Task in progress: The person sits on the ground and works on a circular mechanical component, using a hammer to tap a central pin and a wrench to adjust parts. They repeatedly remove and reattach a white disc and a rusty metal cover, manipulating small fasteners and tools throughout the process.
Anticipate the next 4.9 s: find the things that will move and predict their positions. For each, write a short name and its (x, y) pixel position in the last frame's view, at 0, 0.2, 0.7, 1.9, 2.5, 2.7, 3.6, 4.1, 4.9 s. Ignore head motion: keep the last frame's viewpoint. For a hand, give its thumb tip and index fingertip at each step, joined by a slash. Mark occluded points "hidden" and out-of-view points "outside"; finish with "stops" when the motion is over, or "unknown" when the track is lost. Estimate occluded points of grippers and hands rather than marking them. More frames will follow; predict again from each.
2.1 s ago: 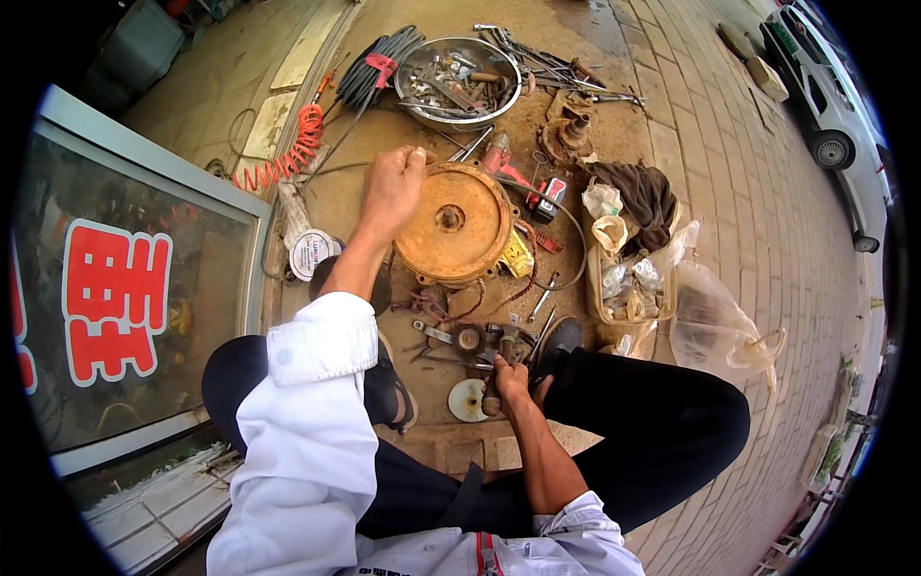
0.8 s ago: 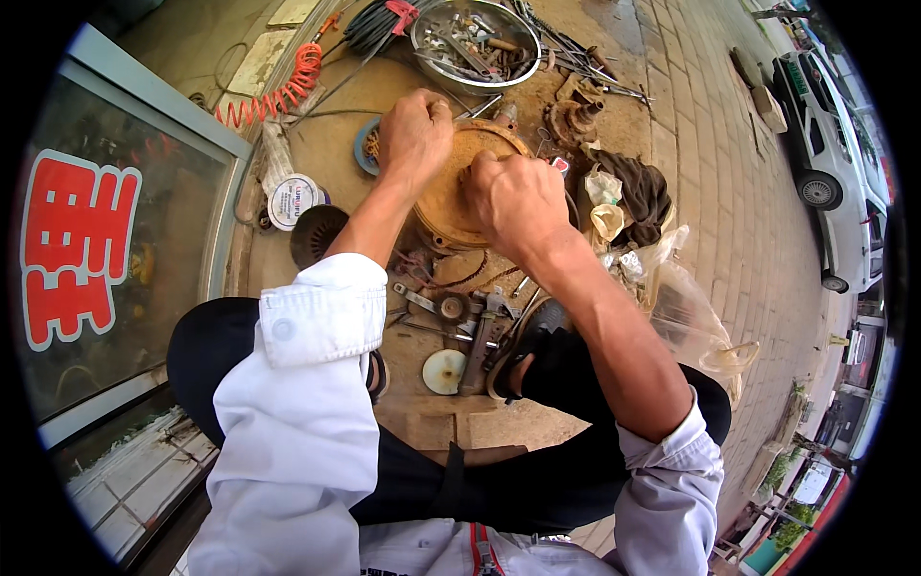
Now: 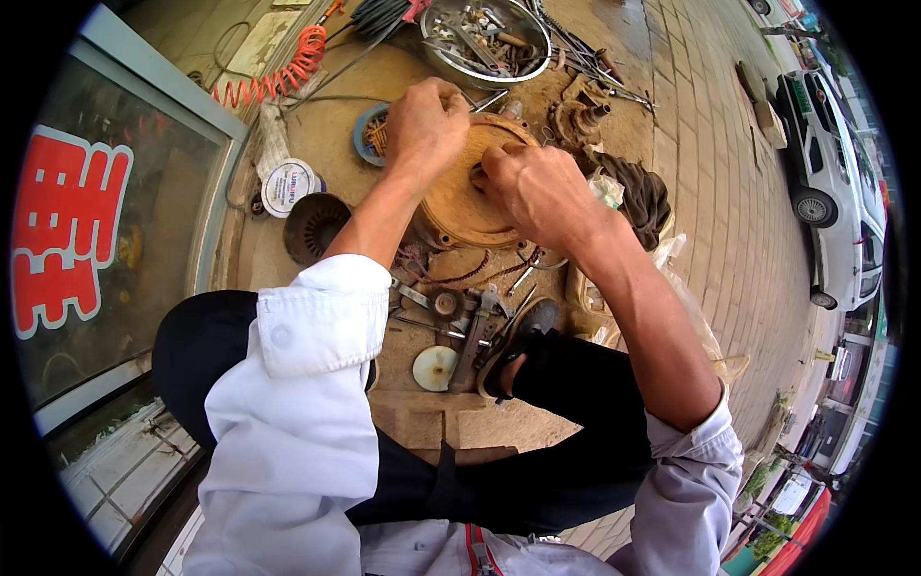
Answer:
claw hammer: (475, 337) (475, 337) (475, 337) (475, 337) (461, 330) (516, 323) (586, 312) (543, 273) (526, 269)
left hand: (457, 99)/(454, 98) (464, 102)/(463, 103) (479, 126)/(449, 99) (444, 252)/(530, 123) (443, 253)/(521, 132) (448, 244)/(524, 130) unknown
right hand: (489, 180)/(509, 179) (503, 186)/(517, 182) (525, 262)/(555, 143) (491, 322)/(498, 331) (452, 319)/(451, 325) (504, 302)/(499, 307) (537, 288)/(539, 286) (502, 285)/(506, 277) (491, 284)/(496, 279)

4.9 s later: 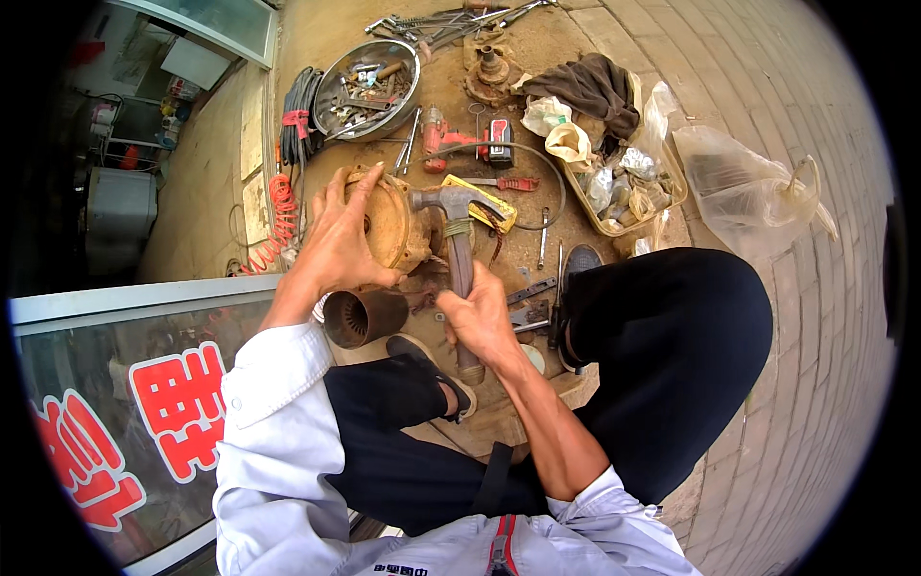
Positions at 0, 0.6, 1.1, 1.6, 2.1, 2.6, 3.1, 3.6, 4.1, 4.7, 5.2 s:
claw hammer: (460, 259) (459, 303) (462, 304) (462, 298) (492, 293) (483, 315) (471, 309) (497, 301) (515, 298) (485, 307) (485, 299)
right hand: (450, 288)/(458, 279) (456, 324)/(464, 308) (454, 328)/(460, 317) (455, 327)/(460, 313) (468, 318)/(489, 316) (466, 335)/(485, 328) (462, 336)/(480, 329) (468, 331)/(487, 323) (478, 326)/(492, 318) (481, 337)/(495, 325) (516, 318)/(524, 311)

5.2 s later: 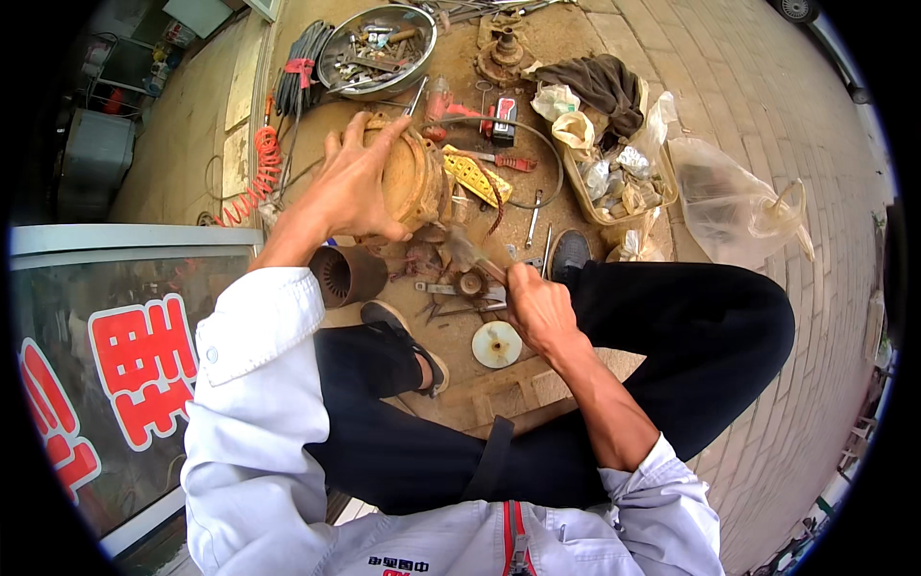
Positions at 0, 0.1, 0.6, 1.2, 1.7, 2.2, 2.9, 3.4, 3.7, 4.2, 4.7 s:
rusty round metal cover: (394, 176) (397, 171) (397, 170) (389, 176) (382, 179) (375, 190) (363, 183) (401, 323) (461, 337) (486, 334) (491, 330)
claw hammer: (482, 264) (516, 251) (542, 216) (499, 223) (534, 204) (506, 181) (536, 181) (543, 223) (550, 242) (558, 240) (554, 249)
left hand: (393, 229)/(408, 113) (392, 228)/(408, 112) (392, 230)/(407, 110) (392, 232)/(409, 112) (390, 239)/(404, 117) (385, 244)/(399, 118) (374, 240)/(385, 103) (397, 407)/(418, 244) (470, 387)/(486, 303) (504, 366)/(503, 301) (505, 345)/(503, 295)
right hand: (509, 288)/(519, 281) (514, 270)/(529, 271) (506, 231)/(513, 244) (479, 239)/(492, 248) (522, 190)/(514, 208) (502, 164)/(489, 186) (534, 154)/(525, 176) (536, 224)/(543, 237) (540, 249)/(555, 256) (552, 247)/(571, 239) (538, 248)/(560, 241)

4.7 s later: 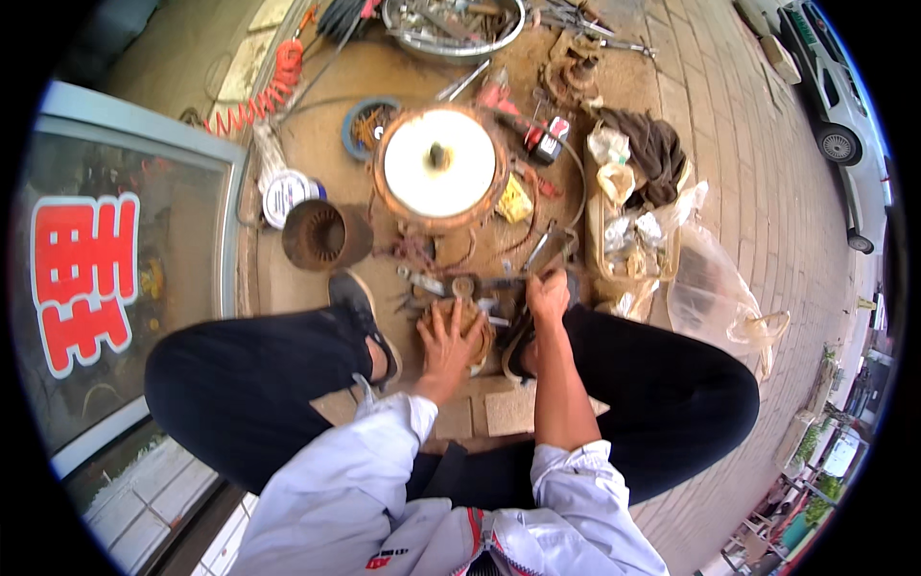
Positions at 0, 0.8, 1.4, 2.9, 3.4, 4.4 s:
rusty round metal cover: (455, 337) (457, 331) (454, 334) (458, 375) stops
claw hammer: (547, 281) (529, 297) stops
long screwdriver with black and yellow handle: hidden (518, 313) (518, 313) (536, 298) (560, 308) (814, 283)
dark metal screwdriver: hidden hidden hidden (478, 326) (476, 325) (473, 296)
left hand: (465, 356)/(482, 309) (389, 285)/(393, 276) (439, 299)/(427, 307) (449, 332)/(450, 329) (456, 339)/(454, 329) (445, 307)/(448, 296)
right hand: (532, 275)/(553, 275) (549, 273)/(548, 275) (472, 331)/(494, 328) (507, 326)/(518, 326) (522, 305)/(532, 312) (755, 237)/(741, 239)

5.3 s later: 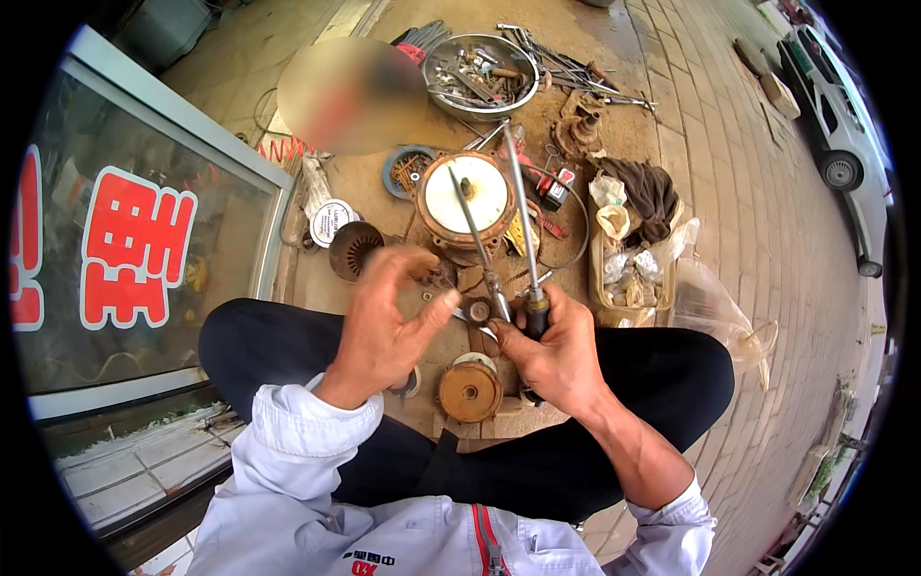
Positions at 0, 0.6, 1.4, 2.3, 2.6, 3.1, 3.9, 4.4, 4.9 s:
white impeller disc: (466, 194) (466, 194) (466, 194) (475, 201) (473, 203) (472, 197) (472, 197) (451, 194) (433, 196)
long screwdriver with black and yellow handle: (530, 259) (573, 175) (575, 219) (568, 228) (563, 228) (563, 226) (562, 226) (564, 214) (517, 234)
dark metal screwdriver: (485, 259) (339, 208) (359, 220) (379, 231) (390, 230) (375, 237) (382, 222) (376, 220) (372, 227)
left hand: (452, 302)/(452, 264) (345, 218)/(331, 218) (354, 232)/(339, 231) (370, 242)/(357, 244) (384, 242)/(377, 239) (361, 255)/(352, 254) (381, 230)/(361, 239) (379, 226)/(364, 236) (380, 229)/(372, 238)
right hand: (494, 331)/(509, 317) (589, 227)/(610, 231) (598, 246)/(628, 259) (579, 251)/(596, 251) (570, 248)/(586, 247) (570, 246)/(584, 246) (571, 246)/(588, 247) (582, 230)/(587, 236) (532, 254)/(538, 253)

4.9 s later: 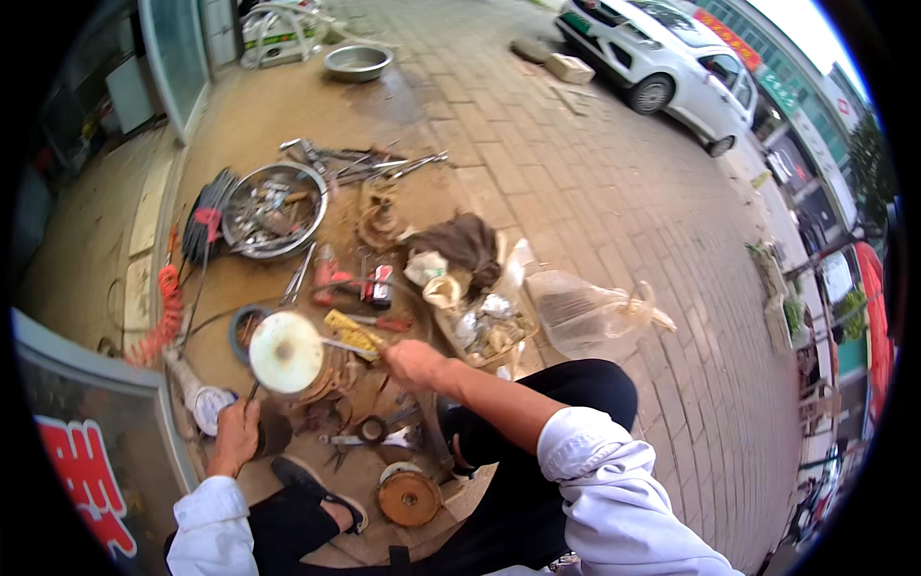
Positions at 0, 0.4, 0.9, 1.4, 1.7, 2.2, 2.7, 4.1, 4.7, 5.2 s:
white impeller disc: (285, 351) (312, 343) (326, 334) (325, 335) (318, 333) (397, 266) (452, 307) (454, 287) (467, 291) (465, 296)
long screwdriver with black and yellow handle: (370, 354) (414, 410) (395, 431) (395, 431) (395, 431) (395, 431) (395, 431) (395, 431) (395, 431) hidden
dark metal screwdriver: (249, 399) (264, 395) (273, 388) (269, 330) (267, 324) (194, 304) (248, 308) (361, 447) (361, 447) hidden
left hand: (256, 399)/(255, 409) (274, 395)/(266, 406) (278, 392)/(269, 403) (277, 337)/(275, 355) (276, 322)/(284, 337) (220, 301)/(219, 305) (258, 323)/(264, 336) (236, 357)/(238, 356) (240, 331)/(237, 327) (260, 341)/(254, 338)
right hand: (394, 362)/(400, 357) (422, 404)/(427, 400) (325, 318)/(340, 322) (331, 318)/(331, 324) (325, 311)/(324, 315) (393, 226)/(404, 226) (452, 284)/(465, 282) (460, 260)/(469, 257) (475, 267)/(480, 266) (483, 275)/(485, 268)

